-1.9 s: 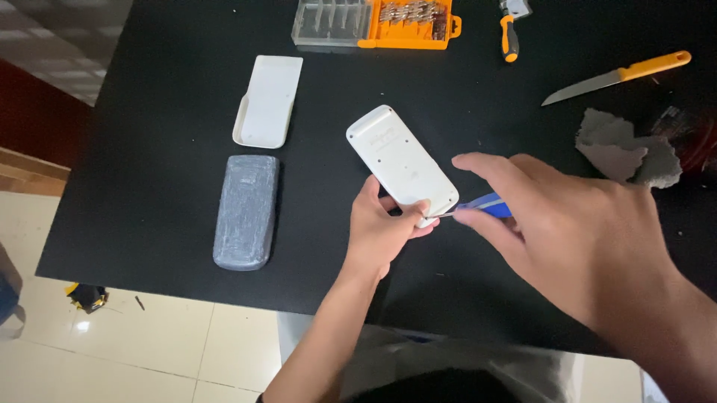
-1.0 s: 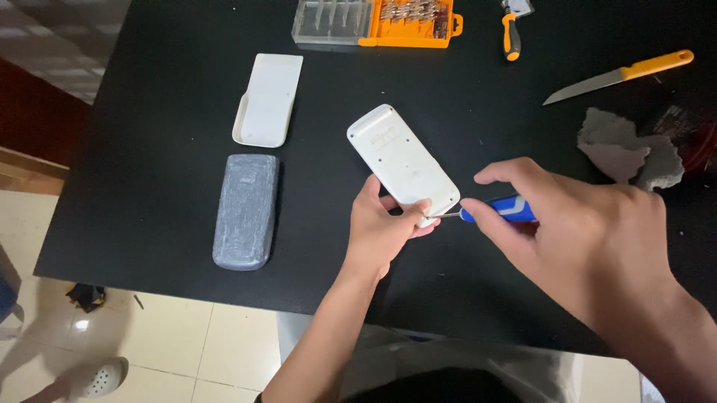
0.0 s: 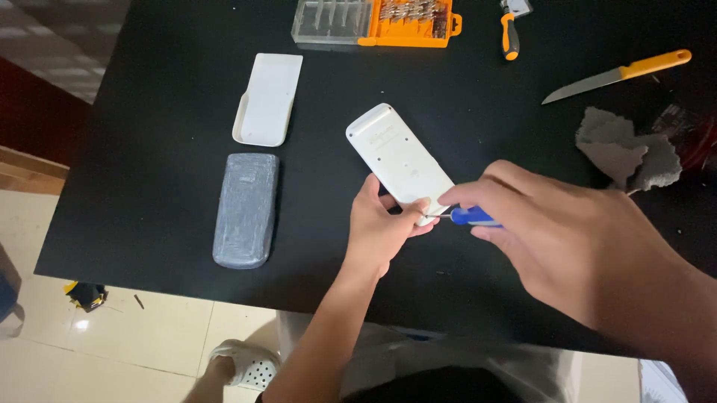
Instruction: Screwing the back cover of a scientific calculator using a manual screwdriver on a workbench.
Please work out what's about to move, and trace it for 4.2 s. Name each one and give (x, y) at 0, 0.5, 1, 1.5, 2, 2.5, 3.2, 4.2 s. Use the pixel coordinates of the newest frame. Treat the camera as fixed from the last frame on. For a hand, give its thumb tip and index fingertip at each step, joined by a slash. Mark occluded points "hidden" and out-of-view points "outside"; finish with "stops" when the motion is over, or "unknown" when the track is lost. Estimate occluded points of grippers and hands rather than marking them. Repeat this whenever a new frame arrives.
blue-handled screwdriver: (470, 216) (477, 207) (470, 212) (471, 203) (480, 200) (478, 201) (482, 198) (483, 206)
right hand: (480, 233)/(456, 207) (472, 209)/(472, 178) (481, 231)/(459, 192) (467, 218)/(463, 171) (460, 198)/(497, 186) (474, 215)/(469, 174) (484, 216)/(474, 156) (473, 216)/(487, 171)

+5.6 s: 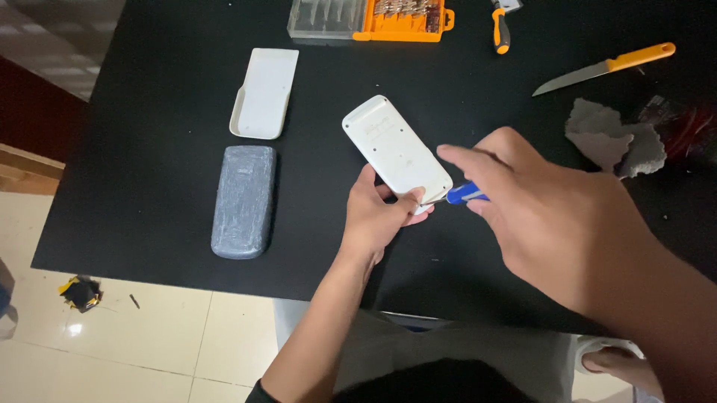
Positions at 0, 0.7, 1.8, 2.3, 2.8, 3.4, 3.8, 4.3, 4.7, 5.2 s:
white scientific calculator: (397, 153) (383, 181) (392, 186) stops
blue-handled screwdriver: (464, 194) (513, 211) (456, 213) (470, 181) (470, 178) (460, 174) (459, 179) (462, 173) (461, 168) (468, 161)
left hand: (422, 194)/(398, 164) (400, 225)/(379, 177) (424, 234)/(407, 189) (423, 237)/(405, 187) stops
right hand: (477, 205)/(453, 151) (515, 239)/(479, 172) (672, 157)/(642, 121) (630, 158)/(606, 124) (602, 152)/(584, 123) (570, 149)/(560, 125) (551, 148)/(547, 127) (529, 146)/(533, 129) (515, 146)/(524, 132) (499, 147)/(515, 136)

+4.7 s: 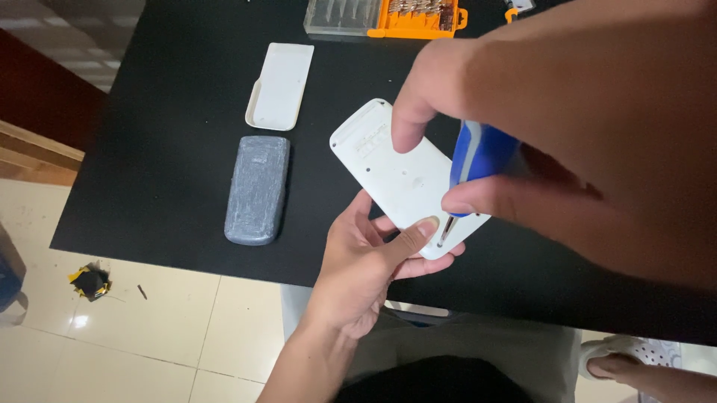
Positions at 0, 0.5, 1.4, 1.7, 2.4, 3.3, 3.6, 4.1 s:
white scientific calculator: (407, 179) (404, 177) (401, 180) (400, 179) (425, 172) (443, 181) (436, 199) (439, 199)
blue-handled screwdriver: (470, 168) (478, 162) (471, 176) (473, 169) (540, 254) (539, 280) (528, 289) (506, 291)
left hand: (434, 223)/(415, 178) (433, 225)/(417, 177) (430, 224)/(413, 184) (430, 225)/(410, 182) (437, 230)/(423, 167) (424, 239)/(436, 198) (447, 266)/(440, 219) (448, 255)/(432, 221)
right hand: (525, 147)/(534, 134) (510, 148)/(525, 138) (505, 60)/(529, 60) (517, 63)/(540, 64) (474, 224)/(459, 213) (477, 240)/(478, 217) (468, 243)/(471, 230) (456, 236)/(453, 230)

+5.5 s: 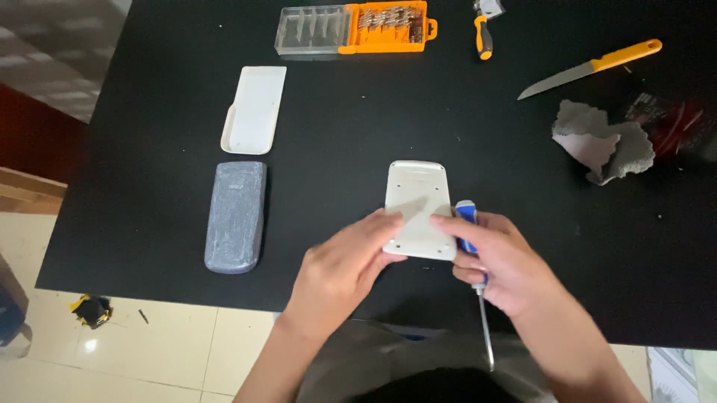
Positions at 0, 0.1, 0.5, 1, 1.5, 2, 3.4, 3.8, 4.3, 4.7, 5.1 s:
white scientific calculator: (419, 210) (420, 209) (418, 209) (418, 215) (413, 224) (416, 226) (422, 243) (422, 245) (426, 248) (429, 250) (434, 253)
blue-handled screwdriver: (478, 283) (486, 278) (487, 279) (488, 282) (485, 294) (517, 268) (458, 165) (446, 166) (425, 169) (436, 175) (428, 177)
left hand: (399, 251)/(399, 225) (395, 241)/(404, 227) (401, 241)/(405, 226) (403, 238)/(409, 230) (408, 255)/(407, 240) (397, 247)/(405, 249) (394, 265)/(403, 267) (396, 269)/(403, 269) (401, 272)/(408, 270) (400, 273)/(407, 273) (405, 278)/(414, 276)
right hand: (432, 221)/(436, 226) (438, 212)/(438, 222) (442, 211)/(436, 217) (443, 209)/(437, 216) (436, 220)/(446, 233) (493, 184)/(479, 194) (526, 73)/(461, 90) (507, 71)/(442, 68) (454, 100)/(428, 68) (427, 139)/(459, 67) (415, 111)/(429, 76)

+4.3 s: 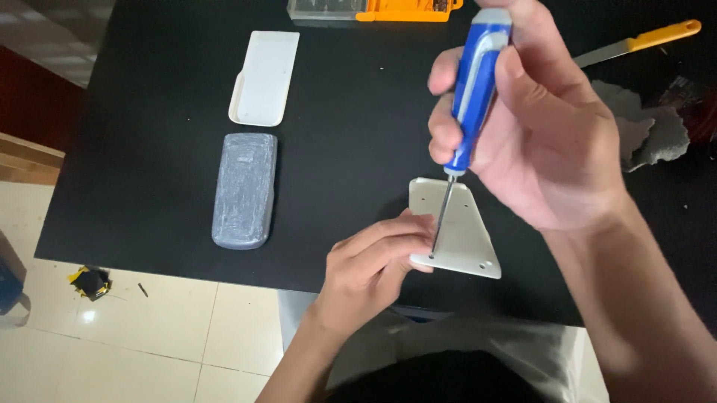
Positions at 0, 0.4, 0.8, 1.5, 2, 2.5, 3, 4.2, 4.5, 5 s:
white scientific calculator: (451, 227) (453, 230) (458, 233) (454, 232) (441, 220) (433, 210) (435, 209) stops
blue-handled screwdriver: (464, 140) (473, 148) (466, 149) (479, 143) (639, 152) (543, 120) (505, 125) (520, 246) (527, 248) (529, 268)
tiny dark screw: (485, 112) (485, 112) (485, 112) (485, 112) (485, 112) hidden hidden hidden hidden (466, 232)
left hand: (423, 252)/(431, 250) (421, 253)/(429, 253) (426, 258)/(436, 257) (419, 247)/(430, 253) (413, 250)/(416, 245) (403, 243)/(416, 241) (404, 240)/(415, 238) (390, 224)/(419, 226) (393, 223)/(425, 225) (393, 218)/(426, 222)
right hand: (504, 62)/(479, 22) (467, 108)/(512, 24) (459, 73)/(478, 33) (476, 119)/(520, 18) (628, 63)/(651, 49) (513, 122)/(518, 112) (479, 119)/(482, 115) (467, 241)/(465, 253) (473, 240)/(477, 250) (472, 254)/(471, 238)

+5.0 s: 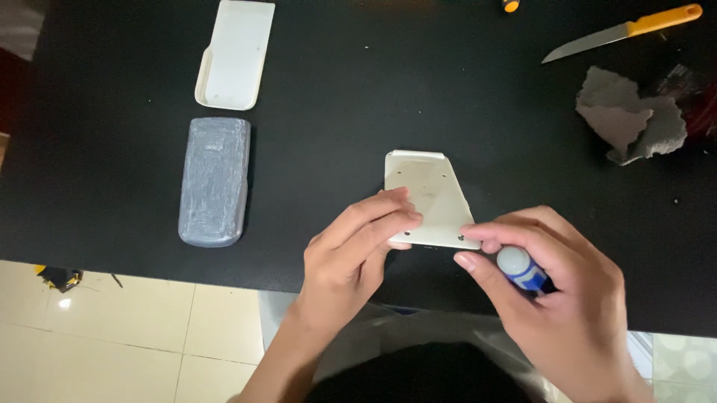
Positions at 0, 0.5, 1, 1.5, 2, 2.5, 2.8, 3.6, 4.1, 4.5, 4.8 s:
white scientific calculator: (427, 200) (429, 198) (427, 197) (425, 198) (427, 196) (426, 195) (424, 196) (425, 199) (420, 205) (419, 212) (418, 214)
blue-handled screwdriver: (524, 271) (522, 265) (522, 236) (527, 218) (532, 240) (531, 254) (523, 259) (510, 269) (621, 234) (561, 155) (548, 159)
tiny dark screw: (460, 237) (464, 232) (462, 231) (461, 231) (460, 230) (461, 229) (456, 229) (451, 234) (441, 245) (437, 256) (436, 258)
left hand: (379, 216)/(415, 221) (387, 216)/(415, 216) (386, 216)/(417, 217) (385, 215)/(416, 216) (380, 210)/(412, 211) (382, 211)/(412, 213) (381, 215)/(406, 211) (429, 240)/(428, 225) (421, 250)/(425, 233) (421, 257)/(423, 243) (421, 258)/(424, 243)
right hand: (463, 254)/(463, 238) (456, 242)/(460, 231) (465, 237)/(459, 241) (465, 240)/(455, 239) (464, 259)/(455, 236) (457, 250)/(452, 225) (448, 248)/(455, 219) (440, 248)/(447, 229) outside/(696, 209) outside/(656, 85) outside/(636, 87)

